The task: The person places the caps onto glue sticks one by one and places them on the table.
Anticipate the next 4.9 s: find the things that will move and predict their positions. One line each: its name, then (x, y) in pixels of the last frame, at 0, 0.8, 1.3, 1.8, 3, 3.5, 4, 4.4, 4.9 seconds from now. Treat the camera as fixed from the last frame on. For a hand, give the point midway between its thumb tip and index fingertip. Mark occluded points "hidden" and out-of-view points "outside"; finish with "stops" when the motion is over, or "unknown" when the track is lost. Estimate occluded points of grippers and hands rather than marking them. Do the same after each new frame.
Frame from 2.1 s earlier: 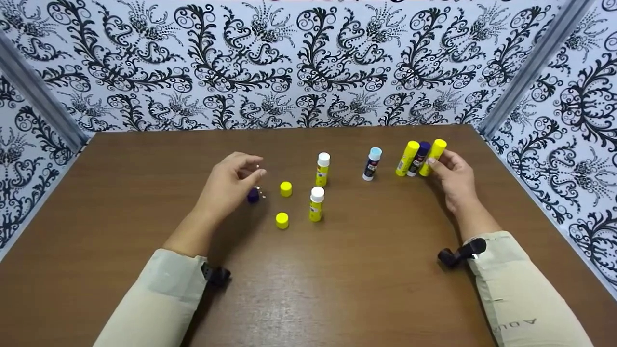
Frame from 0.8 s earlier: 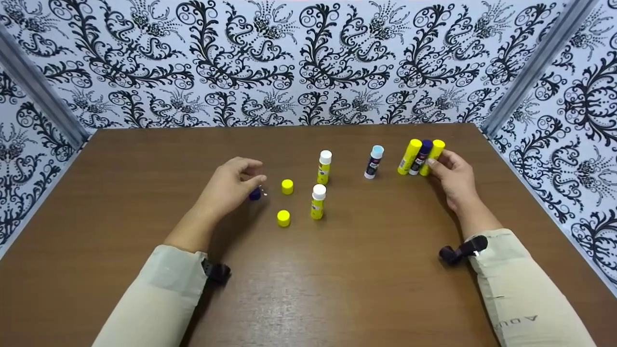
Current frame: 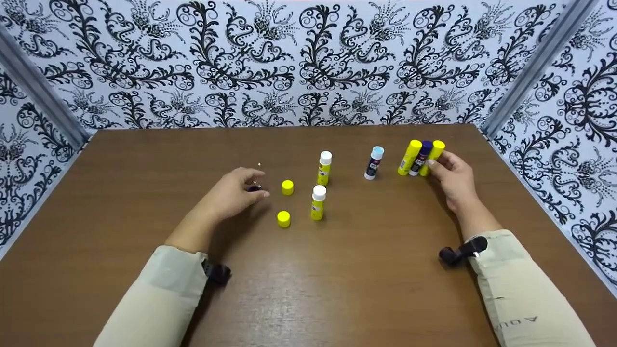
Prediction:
left hand: (267, 186) (265, 197) (261, 196) (261, 197) (262, 196) (262, 193) (263, 190) stops
right hand: (432, 157) (432, 158) (431, 158) (432, 158) (437, 154) (438, 153) (442, 151) (446, 150) (449, 147)

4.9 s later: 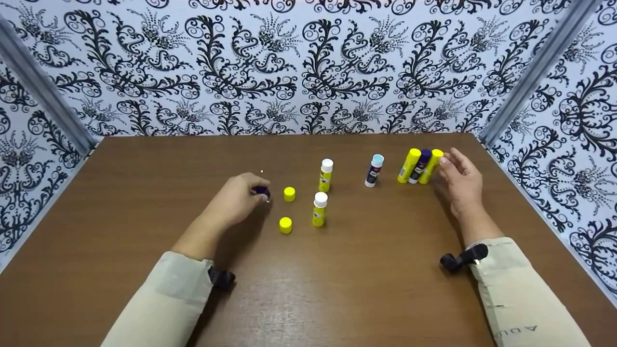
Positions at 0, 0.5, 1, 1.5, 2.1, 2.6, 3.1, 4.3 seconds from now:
purple glue stick cap: (262, 191) (263, 189) (265, 187) (267, 186) (269, 185) (271, 184) (272, 183) (283, 186)
left hand: (268, 194) (270, 190) (271, 188) (274, 188) (275, 187) (277, 186) (279, 186) (290, 187)
right hand: (448, 156) (453, 154) (457, 151) (451, 144) (428, 139) (406, 140) (393, 148) (375, 167)

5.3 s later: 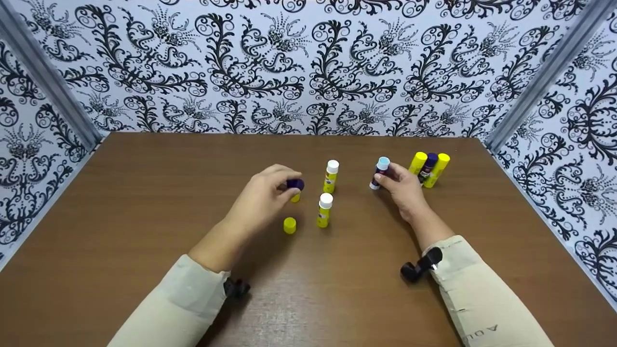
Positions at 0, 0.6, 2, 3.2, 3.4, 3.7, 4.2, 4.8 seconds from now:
purple glue stick cap: (296, 184) (299, 182) (299, 178) (309, 181) (311, 181) (313, 182) (318, 186) (319, 187)
purple glue stick: (379, 173) (380, 173) (373, 169) (350, 185) (348, 186) (347, 186) (343, 190) (341, 192)
left hand: (302, 186) (306, 184) (303, 181) (313, 188) (314, 189) (315, 189) (319, 193) (321, 194)
right hand: (380, 172) (380, 172) (372, 166) (347, 184) (345, 186) (343, 188) (339, 193) (337, 197)

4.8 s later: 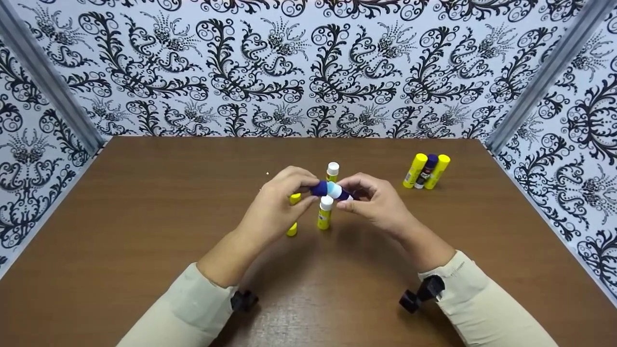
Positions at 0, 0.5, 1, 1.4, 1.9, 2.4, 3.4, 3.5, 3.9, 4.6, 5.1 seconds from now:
purple glue stick cap: (319, 189) (320, 192) (322, 194) (325, 197) (327, 198) (327, 198) (327, 195) (327, 195) (329, 192) (346, 169) (371, 147)
purple glue stick: (341, 194) (342, 196) (344, 197) (346, 198) (348, 200) (347, 200) (346, 198) (346, 198) (347, 196) (362, 178) (381, 161)
left hand: (322, 196) (321, 198) (322, 197) (325, 199) (327, 200) (328, 201) (326, 198) (326, 198) (326, 195) (316, 186) (313, 187)
right hand: (338, 199) (335, 200) (335, 200) (335, 203) (334, 205) (334, 205) (335, 200) (335, 200) (336, 198) (354, 179) (374, 160)

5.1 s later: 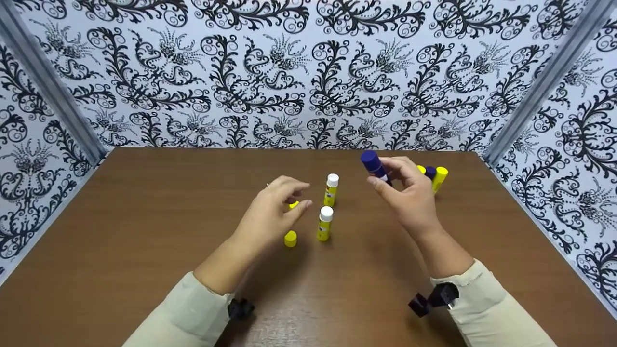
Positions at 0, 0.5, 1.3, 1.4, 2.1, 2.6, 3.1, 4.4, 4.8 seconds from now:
purple glue stick cap: (370, 159) (392, 146) (431, 132) (438, 131) (460, 133) (465, 141) (467, 151) (455, 170) (452, 172)
purple glue stick: (380, 173) (397, 161) (432, 148) (438, 145) (455, 150) (460, 155) (460, 164) (448, 182) (446, 185)
left hand: (313, 198) (312, 204) (311, 214) (311, 217) (309, 226) (308, 232) (307, 240) (302, 245) (299, 246)
right hand: (373, 172) (393, 161) (429, 144) (435, 144) (455, 145) (460, 150) (461, 160) (449, 179) (448, 183)

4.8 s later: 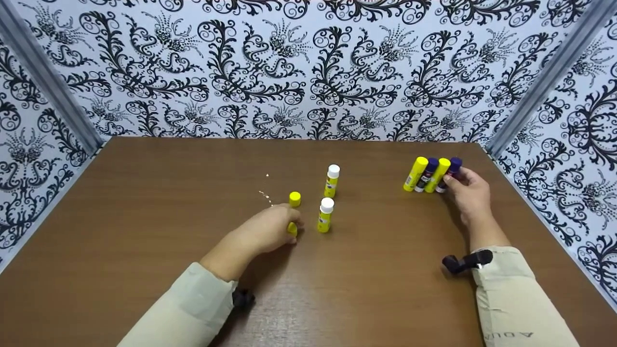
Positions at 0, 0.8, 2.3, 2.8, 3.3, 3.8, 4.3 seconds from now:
yellow glue stick cap: (292, 229) (294, 229) (296, 224) (297, 220) (297, 217) stops
left hand: (300, 238) (300, 238) (302, 230) (305, 226) (304, 222) (303, 220) (305, 217)
right hand: (450, 174) (448, 176) (449, 170) (460, 164) (481, 154) (482, 143) (460, 139)

